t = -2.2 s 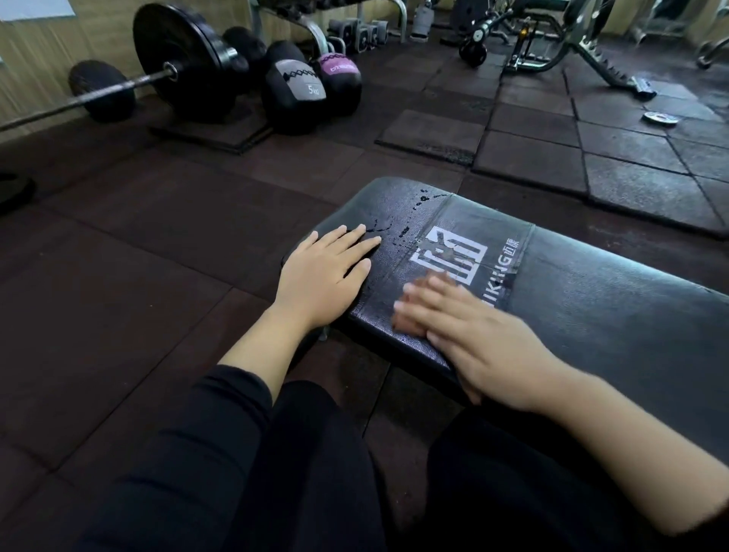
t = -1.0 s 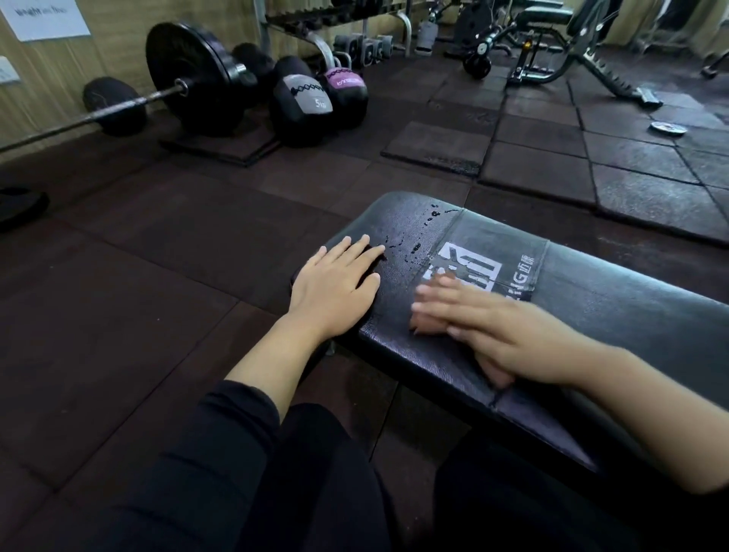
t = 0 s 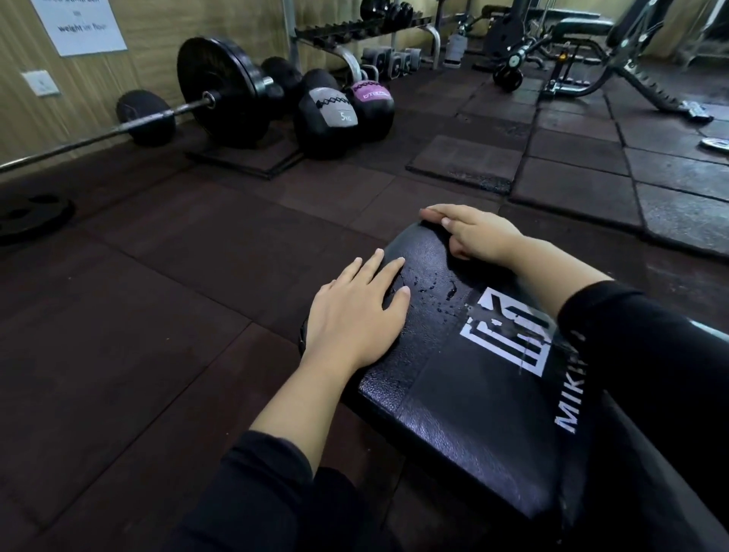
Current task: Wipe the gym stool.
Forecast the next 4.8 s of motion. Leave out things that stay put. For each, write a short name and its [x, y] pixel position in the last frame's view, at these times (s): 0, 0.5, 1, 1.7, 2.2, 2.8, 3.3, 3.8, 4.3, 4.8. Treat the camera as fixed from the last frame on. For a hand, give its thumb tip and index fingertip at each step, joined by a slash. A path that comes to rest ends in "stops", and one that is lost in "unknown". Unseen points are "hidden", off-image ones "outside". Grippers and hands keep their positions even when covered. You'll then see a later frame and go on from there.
small brown cloth: [449, 230] [412, 235] [419, 247] [462, 283] [453, 276] [435, 267] [440, 314] [420, 360] [399, 361] [372, 344]
left hand: [403, 282]/[401, 249] [403, 283]/[401, 248] [404, 282]/[400, 248] [400, 281]/[397, 252] [357, 301]/[351, 268] [351, 302]/[348, 270] [344, 300]/[348, 270] [342, 300]/[351, 275] [340, 299]/[351, 275] [333, 288]/[356, 282]
right hand: [446, 220]/[424, 214] [412, 224]/[392, 217] [414, 242]/[397, 222] [460, 287]/[437, 254] [447, 270]/[433, 243] [435, 269]/[416, 240] [444, 310]/[416, 280] [427, 359]/[381, 337] [406, 363]/[359, 342] [365, 336]/[335, 301]

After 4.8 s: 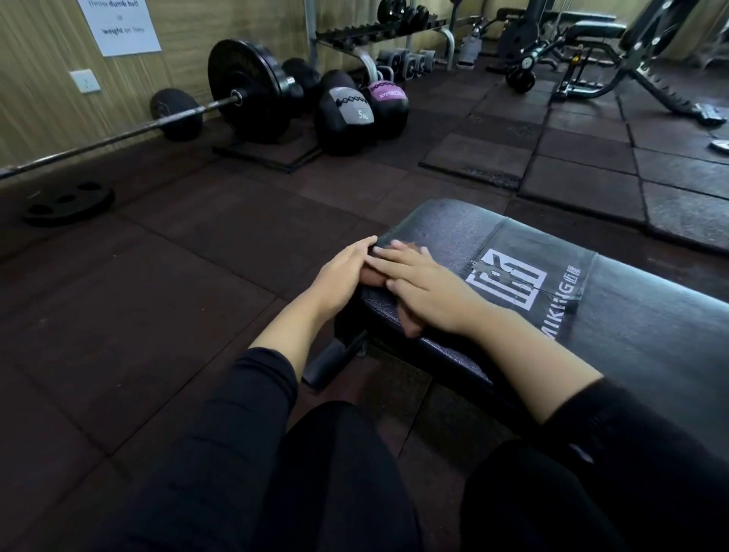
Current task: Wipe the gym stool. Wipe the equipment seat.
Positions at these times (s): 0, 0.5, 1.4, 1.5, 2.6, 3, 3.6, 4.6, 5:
small brown cloth: [396, 285] [403, 289] [381, 295] [388, 281] [410, 288] [455, 273] [433, 264] hidden hidden
left hand: [365, 243]/[382, 242] [423, 289]/[406, 262] [414, 291]/[413, 271] [409, 267]/[412, 246] [386, 253]/[389, 238] [395, 262]/[386, 240] [404, 263]/[393, 243] unknown
right hand: [391, 277]/[368, 251] [446, 275]/[438, 254] [452, 275]/[441, 256] [450, 275]/[440, 257] [419, 261]/[418, 240] [459, 254]/[448, 243] [435, 267]/[420, 243] unknown

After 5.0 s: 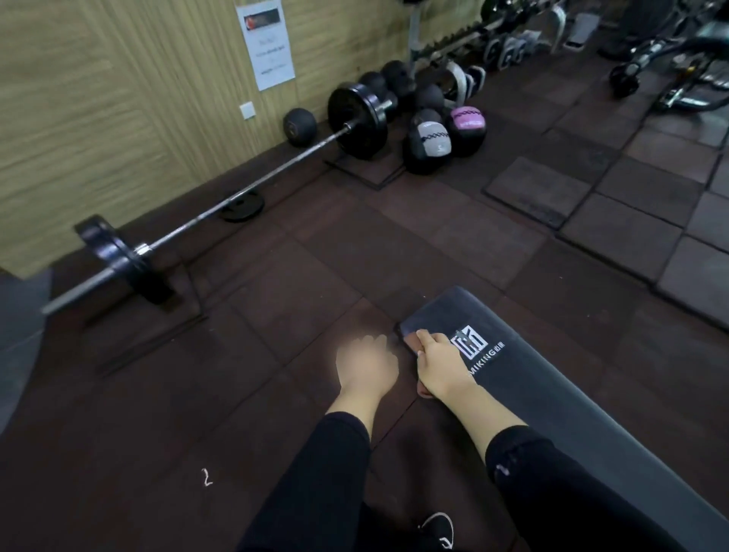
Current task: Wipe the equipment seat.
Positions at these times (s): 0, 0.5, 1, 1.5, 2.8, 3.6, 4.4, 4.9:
small brown cloth: [419, 356] [307, 338] [312, 263] [346, 190] [545, 169] [695, 252] outside outside
left hand: [389, 347]/[384, 340] [259, 328]/[259, 322] [285, 251]/[285, 250] [327, 182]/[325, 185] [546, 148]/[550, 153] outside outside outside
right hand: [421, 352]/[419, 331] [308, 333]/[308, 316] [313, 258]/[315, 246] [347, 186]/[350, 178] [537, 169]/[558, 167] [696, 249]/[715, 264] outside outside

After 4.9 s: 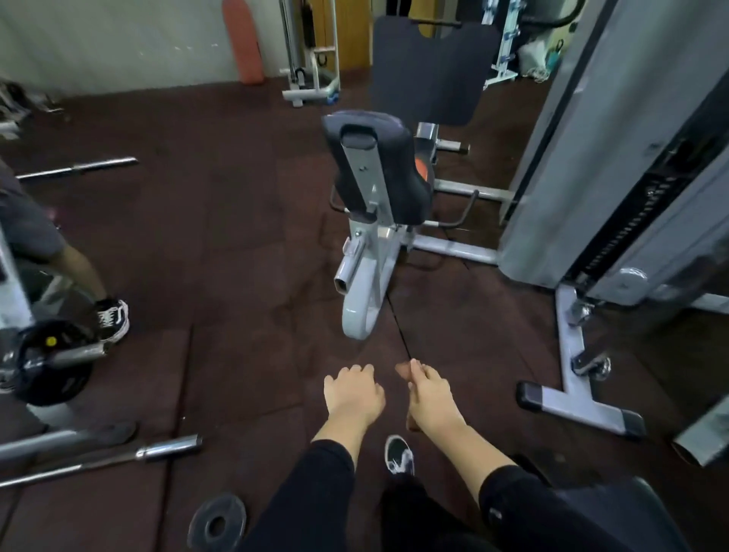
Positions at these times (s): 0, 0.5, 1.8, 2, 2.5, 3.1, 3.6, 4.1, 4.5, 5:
small brown cloth: [409, 386] [355, 251] [315, 114] [319, 101] [336, 89] [369, 97] [370, 113] [380, 143] [386, 172] [390, 176]
left hand: [377, 381]/[370, 366] [332, 251]/[327, 249] [297, 104]/[300, 106] [305, 91]/[309, 93] [325, 75]/[332, 77] [370, 79]/[380, 83] [381, 98]/[388, 107] [395, 136]/[402, 144] [399, 164]/[406, 170] [400, 170]/[406, 177]
right hand: [413, 384]/[413, 360] [358, 255]/[351, 239] [315, 112]/[323, 108] [319, 98]/[327, 96] [338, 86]/[347, 86] [367, 96]/[378, 98] [368, 110]/[373, 117] [379, 140]/[380, 149] [386, 171]/[389, 178] [392, 174]/[397, 181]

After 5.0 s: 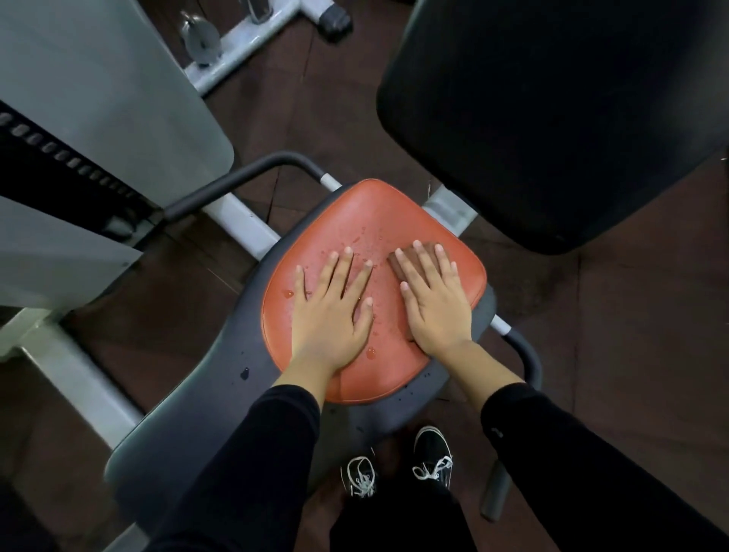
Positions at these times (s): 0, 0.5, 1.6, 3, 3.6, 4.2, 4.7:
small brown cloth: [412, 280] [457, 285] [450, 246] [405, 221] [384, 206] [382, 203] [424, 293]
left hand: [367, 297]/[365, 260] [366, 297]/[364, 260] [365, 298]/[363, 260] [365, 296]/[328, 253] [364, 295]/[329, 253] [363, 297]/[330, 255] [349, 302]/[332, 264]
right hand: [407, 282]/[401, 251] [441, 289]/[446, 260] [445, 237]/[451, 210] [402, 219]/[394, 192] [382, 205]/[369, 181] [375, 200]/[365, 176] [407, 306]/[405, 274]

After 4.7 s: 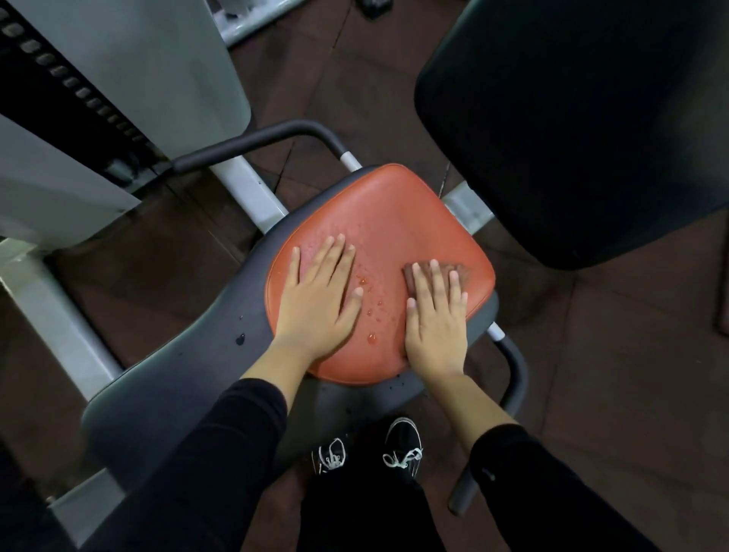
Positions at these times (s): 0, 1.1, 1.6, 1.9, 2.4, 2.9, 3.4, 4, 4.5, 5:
small brown cloth: [433, 289] [402, 309] [403, 332] [350, 335] [373, 259] [344, 221] [358, 229] [347, 227] [362, 244] [290, 270]
left hand: [357, 286]/[345, 245] [314, 300]/[318, 262] [312, 298]/[318, 262] [311, 299]/[318, 262] [315, 299]/[318, 262] [304, 298]/[283, 264] [298, 301]/[275, 266] [294, 300]/[273, 264] [294, 301]/[274, 264] [269, 294]/[237, 260]
right hand: [414, 299]/[416, 267] [396, 326]/[384, 292] [408, 356]/[382, 327] [358, 372]/[325, 345] [361, 264]/[355, 233] [333, 224]/[330, 192] [351, 232]/[341, 206] [341, 230]/[327, 204] [360, 256]/[342, 232] [271, 291]/[261, 259]

